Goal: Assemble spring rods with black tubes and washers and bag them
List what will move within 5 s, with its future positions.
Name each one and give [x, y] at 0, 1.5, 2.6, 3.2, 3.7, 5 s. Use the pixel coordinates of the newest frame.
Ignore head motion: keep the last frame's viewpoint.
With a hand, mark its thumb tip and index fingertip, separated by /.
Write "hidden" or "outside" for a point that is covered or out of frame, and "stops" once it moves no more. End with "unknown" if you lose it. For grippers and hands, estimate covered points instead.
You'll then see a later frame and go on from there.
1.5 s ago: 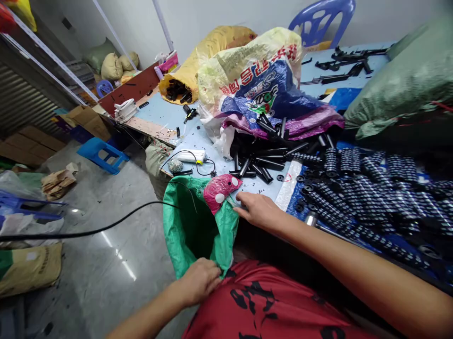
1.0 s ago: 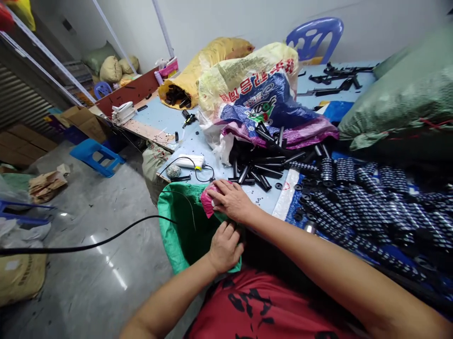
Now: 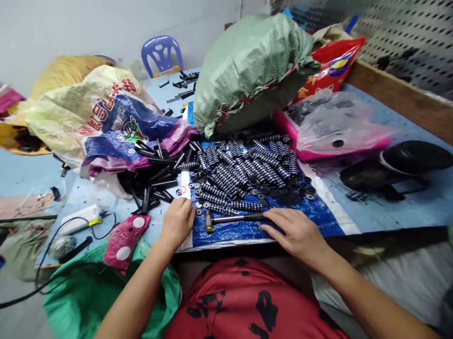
black spring rod: hidden [274, 212] [299, 198] stops
black plastic tube: hidden hidden [147, 196] [169, 206] [189, 218] [213, 222]
black spring rod: hidden hidden [247, 199] [254, 200] [246, 208] [218, 235]
left hand: [195, 207]/[193, 208] [246, 221]/[242, 207] [145, 200]/[141, 204] [173, 209]/[168, 206] [189, 209]/[189, 208] [217, 223]/[220, 222]
right hand: [264, 223]/[262, 214] [272, 196]/[261, 196] [269, 207]/[266, 202] [253, 205]/[251, 195] [248, 186]/[235, 197] [216, 254]/[216, 216]

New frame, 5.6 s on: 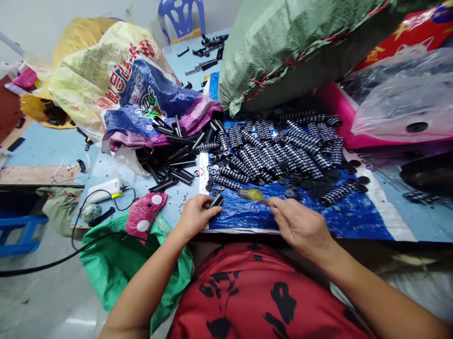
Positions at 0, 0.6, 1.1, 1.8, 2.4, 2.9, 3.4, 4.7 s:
small mallet with black handle: [282, 208] [253, 223] [292, 214] [300, 214] [300, 214] [300, 214] [300, 214] [256, 213]
black plastic tube: hidden hidden [162, 187] [152, 189] [216, 209] [230, 204] [235, 203] [212, 201]
black spring rod: [226, 182] [226, 182] [226, 182] [233, 185] [259, 199] [240, 199] [240, 215] hidden
right hand: [269, 210]/[266, 201] [241, 223]/[237, 219] [272, 213]/[274, 205] [237, 194]/[235, 181] [259, 175]/[240, 184] [241, 232]/[247, 177] [238, 233]/[246, 198] [240, 214]/[238, 211]

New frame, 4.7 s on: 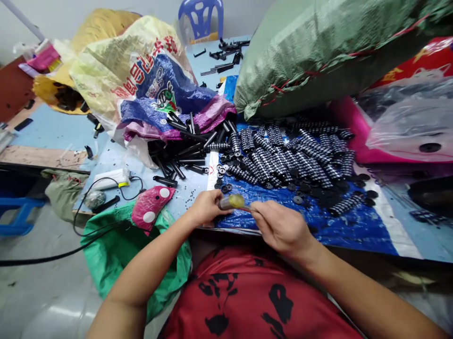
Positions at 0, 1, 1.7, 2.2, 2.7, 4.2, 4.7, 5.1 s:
small mallet with black handle: [268, 214] [295, 213] [295, 213] [295, 213] [295, 213] [295, 211] [253, 227] [294, 213]
black plastic tube: hidden [172, 186] [209, 193] [236, 207] [249, 203] [224, 201] [222, 201] [163, 258]
black spring rod: [244, 175] [244, 175] [272, 179] [301, 206] [288, 194] [222, 204] [192, 234] [164, 262]
left hand: [231, 212]/[221, 207] [168, 190]/[170, 189] [215, 200]/[210, 197] [231, 209]/[230, 208] [265, 208]/[256, 199] [229, 210]/[221, 205] [230, 210]/[219, 203] [183, 251]/[183, 236]
right hand: [251, 214]/[248, 211] [244, 184]/[243, 179] [270, 190]/[268, 186] [274, 184]/[255, 192] [272, 184]/[251, 186] [278, 211]/[273, 202] [240, 232]/[237, 227] [274, 213]/[274, 206]

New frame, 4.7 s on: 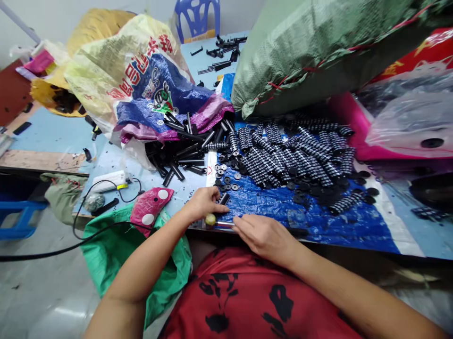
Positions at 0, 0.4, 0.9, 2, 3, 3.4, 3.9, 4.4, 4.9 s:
small mallet with black handle: [253, 228] [297, 213] [322, 216] [322, 216] [322, 216] [322, 216] [271, 210] [265, 228] [322, 209]
black plastic tube: [223, 200] [163, 258] hidden hidden hidden hidden hidden hidden hidden
black spring rod: [191, 232] [162, 264] hidden hidden hidden hidden hidden hidden hidden
black plastic tube: hidden hidden [172, 172] [243, 195] [248, 202] [235, 201] [224, 200] [224, 198] hidden
black spring rod: hidden hidden [254, 162] [264, 207] [251, 214] [228, 206] hidden hidden hidden
left hand: [231, 209]/[219, 201] [183, 251]/[183, 235] [173, 177]/[172, 179] [260, 201]/[248, 191] [251, 203]/[250, 199] [239, 209]/[235, 203] [230, 209]/[220, 204] [221, 210]/[212, 206] [207, 196]/[208, 190]
right hand: [241, 231]/[238, 226] [276, 212]/[276, 205] [252, 174]/[254, 169] [274, 183]/[253, 191] [245, 232]/[264, 198] [260, 228]/[269, 197] [261, 210]/[258, 205] [253, 228]/[249, 219] [259, 185]/[265, 179]

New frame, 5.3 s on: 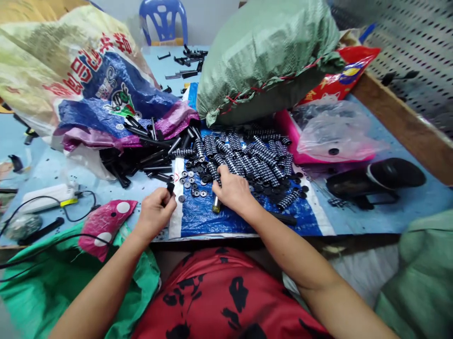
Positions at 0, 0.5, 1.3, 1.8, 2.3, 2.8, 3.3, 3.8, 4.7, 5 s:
small mallet with black handle: [258, 211] [258, 211] [258, 211] [258, 211] [254, 217] [239, 214] [223, 240] [249, 216] [253, 224] [253, 224]
black plastic tube: [170, 190] [193, 212] [206, 210] [208, 213] [193, 213] [199, 206] [199, 206] hidden hidden hidden
black spring rod: [214, 173] [239, 192] [218, 206] [211, 224] [186, 219] hidden hidden hidden hidden hidden
black plastic tube: hidden hidden hidden hidden hidden hidden hidden hidden [205, 222] [193, 217]
black spring rod: hidden hidden hidden hidden hidden hidden hidden hidden [255, 192] [232, 224]
left hand: [175, 195]/[169, 205] [199, 198]/[201, 200] [218, 212]/[213, 216] [211, 213]/[212, 208] [196, 217]/[195, 211] [203, 215]/[194, 210] [202, 215]/[193, 210] [144, 291]/[153, 270] [202, 223]/[208, 220] [195, 222]/[196, 216]
right hand: [217, 181]/[219, 174] [250, 173]/[237, 181] [215, 236]/[227, 192] [207, 242]/[216, 206] [245, 215]/[247, 208] [234, 216]/[230, 209] [217, 240]/[216, 235] [237, 206]/[239, 198] [264, 174]/[253, 185] [227, 197]/[221, 207]

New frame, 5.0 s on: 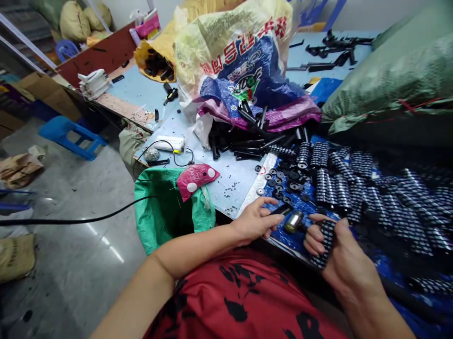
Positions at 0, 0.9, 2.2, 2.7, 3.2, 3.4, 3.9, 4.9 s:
small mallet with black handle: [375, 278] [375, 278] [379, 249] [339, 246] [395, 254] [437, 252] stops
black plastic tube: [280, 209] [287, 210] [268, 203] [271, 200] hidden hidden hidden hidden
black spring rod: [323, 243] [298, 225] [258, 203] hidden hidden hidden hidden hidden
black plastic tube: hidden hidden hidden hidden hidden hidden [250, 148] [298, 208]
black spring rod: hidden hidden hidden hidden hidden [338, 184] [333, 177] [321, 212]
left hand: [290, 214]/[277, 209] [311, 226]/[294, 220] [270, 213]/[261, 203] [274, 214]/[261, 200] [212, 245]/[218, 232] [249, 186]/[250, 183] [251, 153]/[245, 154] [323, 224]/[309, 219]
right hand: [336, 213]/[311, 219] [285, 243]/[329, 210] [345, 243]/[343, 233] [299, 241]/[295, 232] [336, 242]/[341, 235] [337, 214]/[342, 205] [325, 191]/[336, 177] [317, 235]/[341, 193]

